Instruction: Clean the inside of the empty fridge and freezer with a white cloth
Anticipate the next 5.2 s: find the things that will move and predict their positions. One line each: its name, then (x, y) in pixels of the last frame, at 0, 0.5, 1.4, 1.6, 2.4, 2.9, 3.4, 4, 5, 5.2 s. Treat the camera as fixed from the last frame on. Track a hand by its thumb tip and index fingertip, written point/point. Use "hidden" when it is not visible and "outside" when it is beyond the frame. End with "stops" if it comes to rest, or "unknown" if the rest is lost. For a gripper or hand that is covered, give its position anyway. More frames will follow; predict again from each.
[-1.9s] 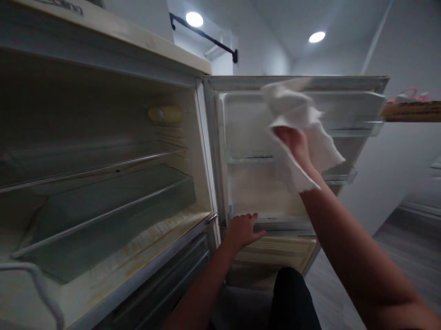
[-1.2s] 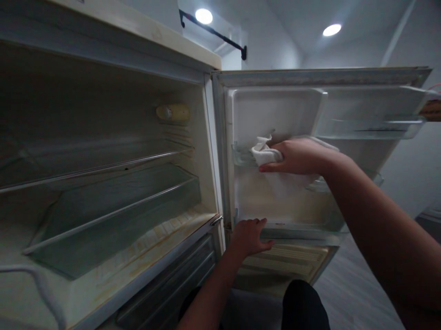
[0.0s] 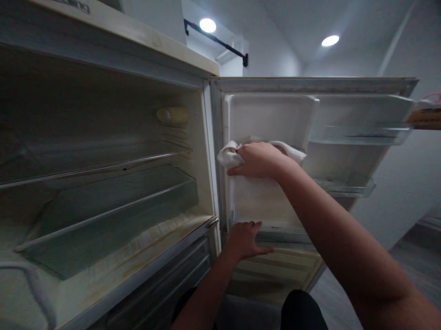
white cloth: (252, 153) (253, 138) (244, 151) (249, 144) (268, 113) (222, 170) (252, 170) (263, 195) outside (334, 93)
fridge door with clear shelves: (305, 165) (301, 165) (314, 170) (313, 171) (312, 169) (311, 162) (311, 163) (302, 163) (291, 165) (292, 167)
left hand: (276, 256)/(261, 225) (279, 253)/(263, 223) (269, 257)/(254, 232) (265, 254)/(251, 233) (264, 251)/(251, 234) (270, 244)/(253, 232) (269, 243)/(253, 232) (267, 241)/(256, 231) (263, 244)/(254, 230) (262, 244)/(255, 230)
right hand: (228, 173)/(241, 163) (244, 144)/(238, 112) (238, 145)/(247, 157) unknown

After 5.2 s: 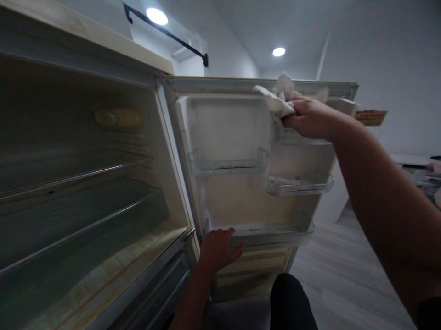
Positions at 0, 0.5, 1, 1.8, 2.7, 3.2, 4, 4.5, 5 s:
white cloth: (285, 98) (300, 106) (291, 112) (295, 119) (304, 129) (303, 155) (309, 173) (282, 172) (276, 198)
fridge door with clear shelves: (260, 165) (259, 163) (256, 166) (256, 165) (252, 159) (256, 162) (260, 167) (258, 162) (258, 162)
left hand: (242, 244)/(234, 233) (241, 242)/(232, 241) (239, 244)/(231, 239) (238, 247)/(229, 240) (246, 235)/(233, 233) (242, 242)/(232, 234) (247, 245)/(235, 245) (247, 246)/(239, 242) (248, 246)/(239, 241)
right hand: (284, 115)/(285, 121) (301, 122)/(315, 120) (292, 123)/(299, 129) (291, 170)/(297, 162) (304, 133)/(302, 125) (299, 175)/(288, 162) (316, 169)/(307, 164) (279, 182)/(278, 182) (287, 219)/(280, 213)

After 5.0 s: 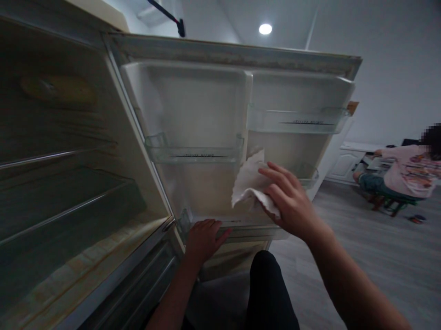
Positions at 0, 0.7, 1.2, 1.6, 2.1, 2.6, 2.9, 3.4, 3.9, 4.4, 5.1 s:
white cloth: (253, 183) (320, 200) (267, 209) (220, 217) (189, 179) (202, 188) (204, 196) (263, 194) (254, 193) (190, 205) (260, 216)
fridge door with clear shelves: (239, 148) (239, 150) (244, 149) (245, 151) (246, 154) (247, 153) (246, 154) (245, 149) (245, 151) stops
right hand: (263, 202)/(256, 197) (308, 207)/(321, 196) unknown

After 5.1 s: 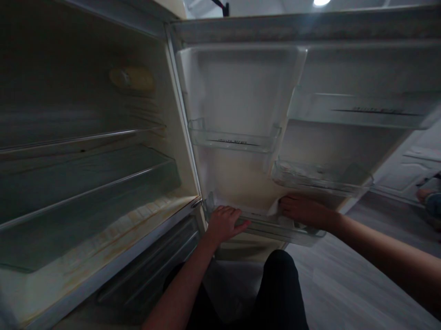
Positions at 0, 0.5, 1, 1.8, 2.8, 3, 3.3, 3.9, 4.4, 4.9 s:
white cloth: (283, 212) (262, 196) (208, 222) (292, 218) (213, 202) (214, 201) (215, 203) (281, 214) (249, 209) (211, 245)
left hand: (249, 222)/(239, 217) (248, 224)/(241, 214) (219, 259)/(210, 238) (213, 240)/(211, 231) (223, 230)/(218, 211) (223, 229)/(219, 210) (221, 226)/(219, 210) (220, 226)/(218, 210) (223, 227)/(219, 211) (194, 243)/(202, 237)
right hand: (287, 214)/(283, 215) (270, 200)/(260, 195) (208, 217)/(210, 214) (289, 218)/(290, 218) (219, 207)/(212, 202) (220, 199)/(214, 196) (218, 211)/(216, 210) (284, 217)/(277, 215) (253, 216)/(245, 213) (224, 244)/(216, 238)

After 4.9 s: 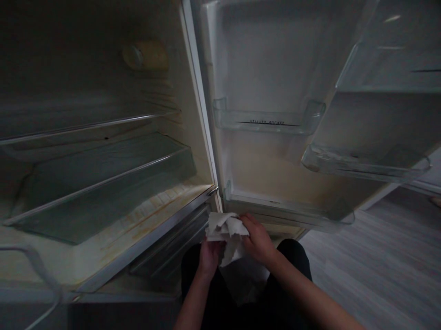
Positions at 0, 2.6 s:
left hand: (212, 230)/(219, 225) (265, 211)/(253, 202)

